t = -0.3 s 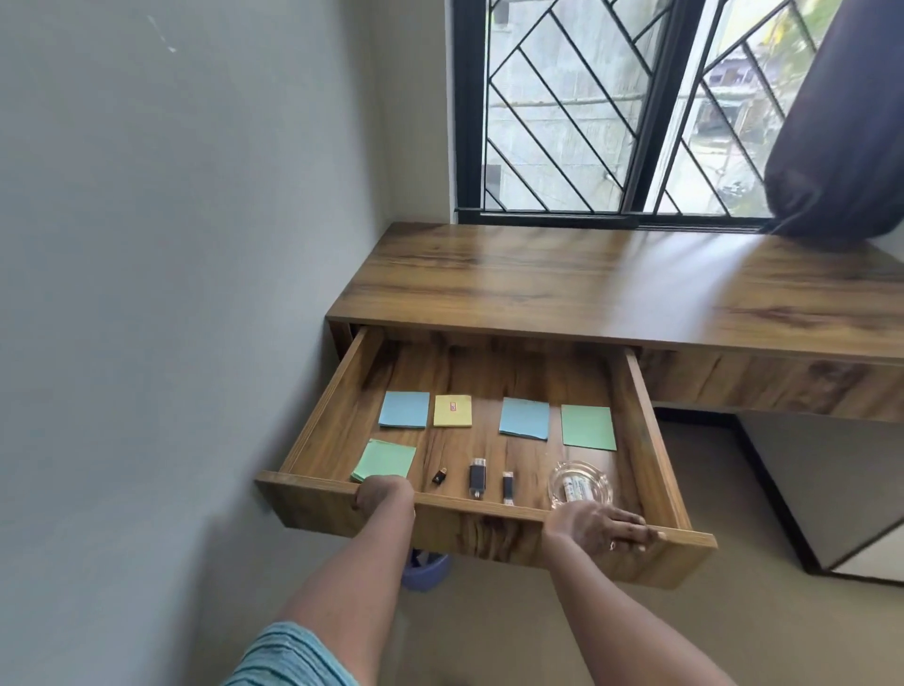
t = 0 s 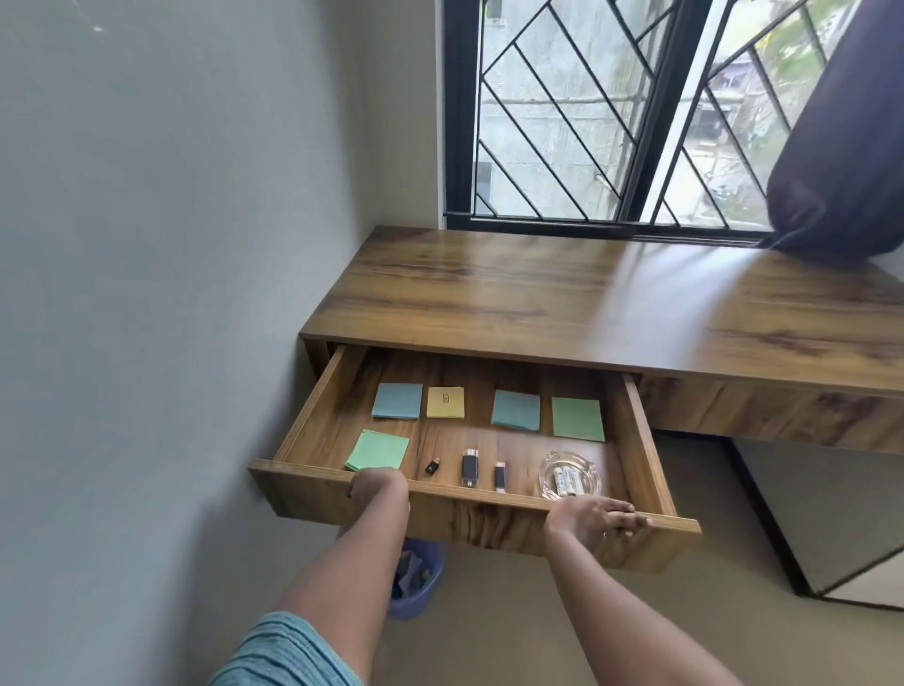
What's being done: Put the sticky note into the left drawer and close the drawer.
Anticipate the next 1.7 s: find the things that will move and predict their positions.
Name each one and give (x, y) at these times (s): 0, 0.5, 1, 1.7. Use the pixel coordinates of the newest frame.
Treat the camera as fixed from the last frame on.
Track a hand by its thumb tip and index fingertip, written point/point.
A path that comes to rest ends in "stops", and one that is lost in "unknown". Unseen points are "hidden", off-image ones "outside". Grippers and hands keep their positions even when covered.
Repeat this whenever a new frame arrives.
wooden drawer: (472, 515) (475, 432) (481, 386) (480, 378)
left hand: (382, 484)/(370, 489) (412, 405)/(402, 418) (442, 335)/(431, 366) (447, 346)/(430, 363)
right hand: (589, 505)/(634, 517) (568, 411)/(624, 445) (567, 374)/(589, 397) (582, 371)/(615, 386)

